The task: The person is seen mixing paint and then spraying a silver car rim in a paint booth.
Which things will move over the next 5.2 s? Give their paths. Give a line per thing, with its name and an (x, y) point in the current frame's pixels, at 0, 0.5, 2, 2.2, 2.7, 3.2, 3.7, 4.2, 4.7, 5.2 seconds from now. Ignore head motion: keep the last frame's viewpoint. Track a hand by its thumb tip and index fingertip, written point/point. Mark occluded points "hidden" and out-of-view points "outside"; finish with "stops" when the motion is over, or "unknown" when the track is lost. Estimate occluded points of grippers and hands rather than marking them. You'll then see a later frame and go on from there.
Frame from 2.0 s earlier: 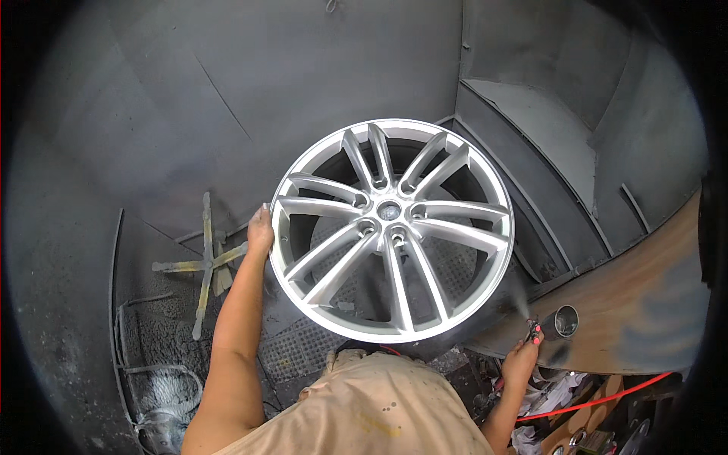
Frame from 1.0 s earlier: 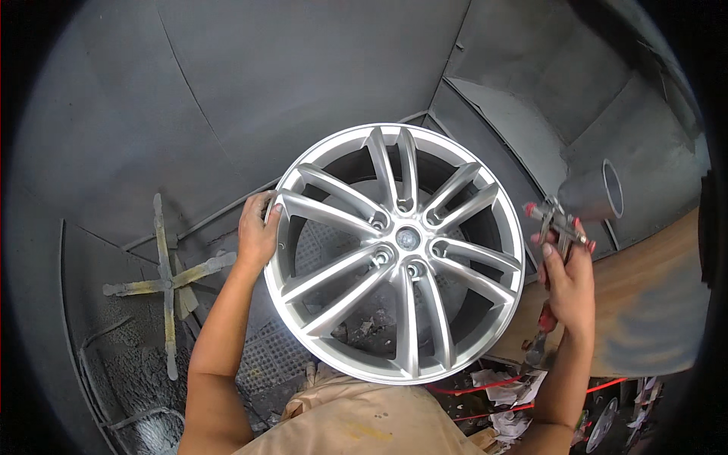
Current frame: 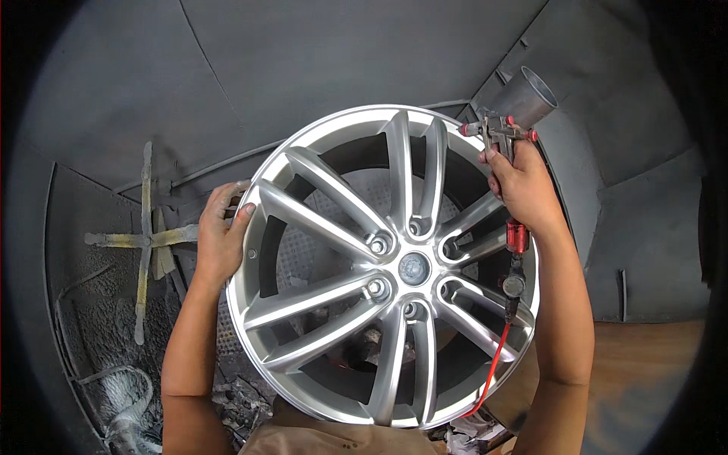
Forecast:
paint spray gun with metal cup and red hose: (505, 127) (490, 112) (485, 128) (487, 130) (490, 130) (486, 123) (492, 120) (492, 116) (487, 119) (494, 116)
right hand: (491, 153)/(487, 157) (474, 135)/(478, 144) (470, 151)/(476, 161) (471, 153)/(477, 161) (472, 152)/(484, 163) (470, 147)/(481, 159) (477, 143)/(489, 157) (475, 139)/(486, 152) (471, 142)/(479, 154) (480, 139)/(491, 152)

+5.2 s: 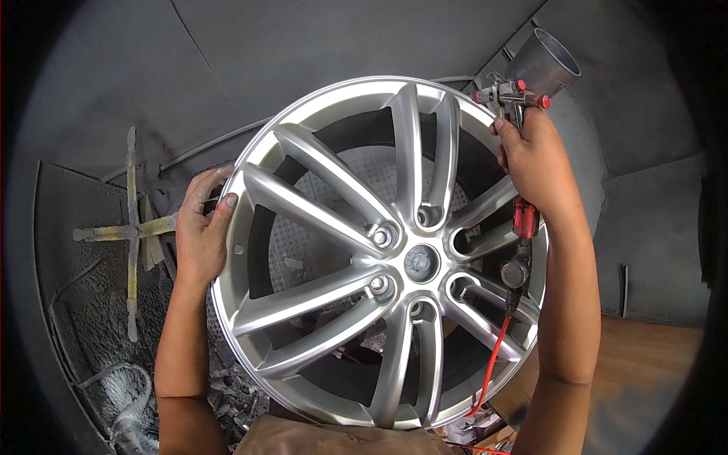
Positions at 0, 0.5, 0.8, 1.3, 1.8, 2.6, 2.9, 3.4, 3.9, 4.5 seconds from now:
silver car rim: (405, 259) (404, 259) (405, 260) (409, 258) (409, 266) (421, 260) (416, 257) (409, 262) stops
paint spray gun with metal cup and red hose: (516, 96) (508, 90) (520, 95) (623, 187) (625, 272) (565, 103) (531, 100) (515, 104) (514, 116) (515, 114)
left hand: (233, 197)/(229, 172) (232, 196)/(229, 171) (231, 196)/(229, 172) (232, 201)/(225, 170) (240, 202)/(239, 181) (248, 176)/(257, 173) (249, 179)/(255, 171) (243, 184)/(252, 175) (238, 184)/(242, 173) (234, 184)/(242, 176)
right hand: (500, 121)/(511, 135) (490, 115)/(499, 128) (502, 118)/(509, 131) (604, 195)/(599, 192) (609, 278)/(607, 278) (552, 116)/(550, 129) (515, 114)/(519, 127) (498, 120)/(503, 135) (499, 131)/(505, 147) (500, 128)/(506, 146)

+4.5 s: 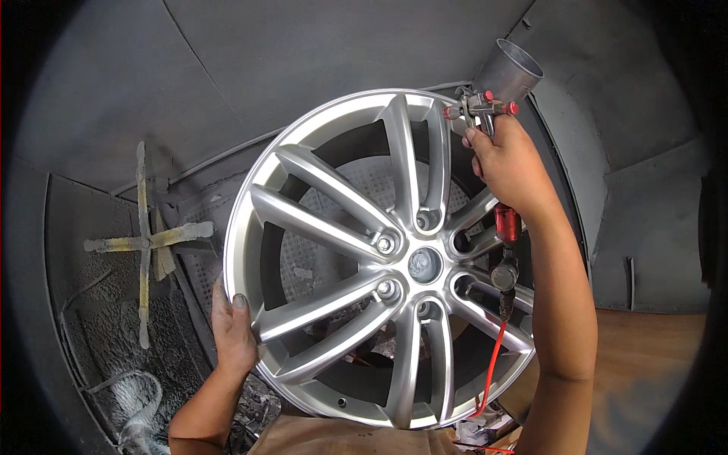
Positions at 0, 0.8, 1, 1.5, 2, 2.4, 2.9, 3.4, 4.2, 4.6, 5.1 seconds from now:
paint spray gun with metal cup and red hose: (487, 106) (503, 101) (498, 94) (511, 99) (510, 93) (514, 98) (604, 277) (577, 382) (459, 440) outside outside
left hand: (239, 295)/(235, 266) (238, 298)/(233, 265) (237, 297)/(231, 265) (236, 297)/(233, 266) (236, 297)/(232, 267) (235, 298)/(232, 266) (231, 291)/(225, 259) (243, 330)/(262, 314) (303, 427)/(296, 425) outside/(297, 454) outside
right hand: (472, 129)/(480, 143) (482, 126)/(493, 136) (478, 120)/(490, 135) (490, 121)/(499, 135) (488, 118)/(498, 136) (494, 124)/(505, 139) (564, 294)/(558, 287) (555, 375)/(561, 363) (432, 410)/(446, 391) (334, 444)/(327, 430) outside/(189, 442)

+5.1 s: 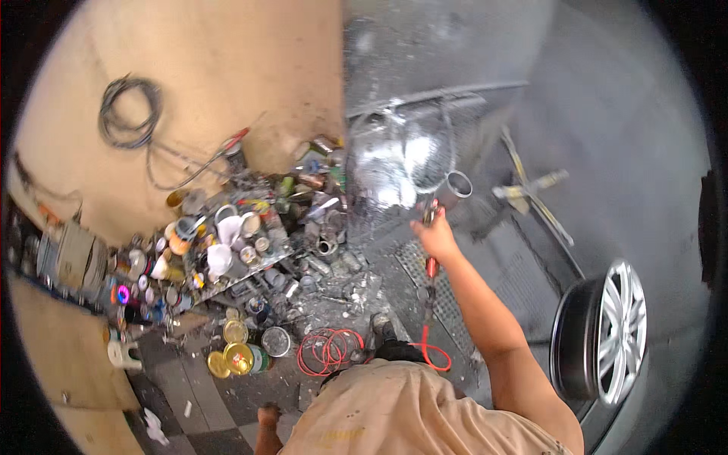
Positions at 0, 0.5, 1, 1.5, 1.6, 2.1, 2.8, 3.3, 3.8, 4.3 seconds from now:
paint spray gun with metal cup and red hose: (440, 202) (372, 140) (356, 139) (373, 151) stops
left hand: (274, 400)/(276, 400) (322, 419)/(320, 420) (292, 408)/(286, 404) (285, 340)/(283, 338) (315, 327)/(313, 324) (419, 351)/(419, 342) (566, 293)/(561, 299) (592, 252)/(578, 245) stops
right hand: (412, 223)/(428, 208) (348, 143)/(381, 150) (335, 162)/(354, 156) (394, 361)/(398, 362) (426, 371)/(428, 374) (568, 433)/(560, 421) (615, 403)/(604, 406) (626, 396)/(611, 396) (624, 381)/(616, 385) (625, 379)/(619, 383)

